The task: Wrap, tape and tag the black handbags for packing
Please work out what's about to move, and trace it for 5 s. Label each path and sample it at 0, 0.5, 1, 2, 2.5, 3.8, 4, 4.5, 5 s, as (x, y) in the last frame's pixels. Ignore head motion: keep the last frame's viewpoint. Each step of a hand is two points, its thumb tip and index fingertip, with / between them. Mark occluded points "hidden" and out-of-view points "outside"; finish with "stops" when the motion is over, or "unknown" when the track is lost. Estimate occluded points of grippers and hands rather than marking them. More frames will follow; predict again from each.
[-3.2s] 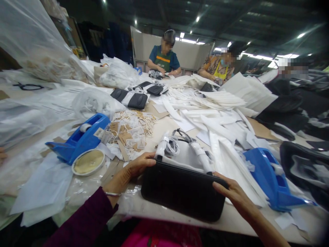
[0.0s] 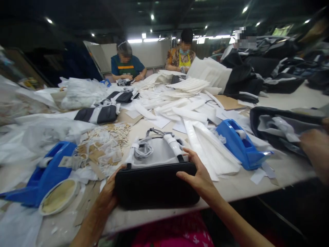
left hand: (121, 172)/(126, 166) (129, 169)/(132, 166) (134, 166)/(133, 168) (159, 165)/(166, 158) (161, 165)/(169, 154) (157, 165)/(167, 158) (157, 165)/(168, 159) (145, 158)/(149, 149) (147, 160)/(151, 155)
right hand: (179, 172)/(184, 150) (177, 166)/(183, 151) (177, 163)/(182, 150) (169, 150)/(176, 142) (169, 149)/(171, 139) (172, 147)/(168, 143) (172, 147)/(171, 136) (158, 149)/(151, 147) (160, 150)/(152, 146)

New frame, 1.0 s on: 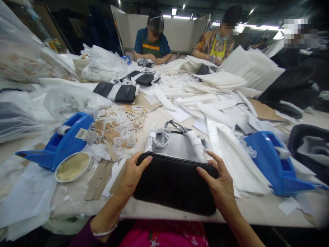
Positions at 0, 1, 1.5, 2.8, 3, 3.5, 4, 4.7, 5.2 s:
left hand: (151, 157)/(148, 159) (176, 162)/(184, 156) (178, 163)/(189, 154) (174, 162)/(187, 158) (175, 163)/(189, 159) (163, 152)/(171, 143) (166, 155)/(171, 150) (154, 139)/(150, 133) (156, 136)/(151, 134)
right hand: (201, 168)/(207, 153) (191, 150)/(201, 142) (191, 148)/(195, 137) (195, 147)/(190, 141) (195, 147)/(195, 134) (182, 146)/(174, 142) (183, 147)/(176, 141) (159, 149)/(158, 148) (160, 146)/(158, 146)

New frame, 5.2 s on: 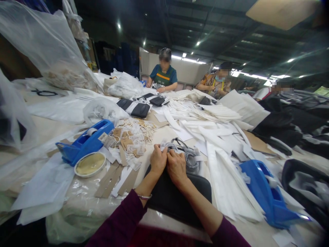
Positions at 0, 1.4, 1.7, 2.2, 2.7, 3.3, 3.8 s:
left hand: (165, 148)/(161, 146) (190, 166)/(193, 166) (188, 166)/(193, 170) (189, 170)/(194, 170) (184, 162)/(191, 158) (184, 161)/(193, 161) (152, 150)/(154, 149)
right hand: (168, 157)/(166, 157) (197, 159)/(203, 150) (194, 159)/(201, 148) (195, 159)/(201, 148) (180, 177)/(176, 170) (177, 174)/(174, 165) (181, 175)/(173, 170)

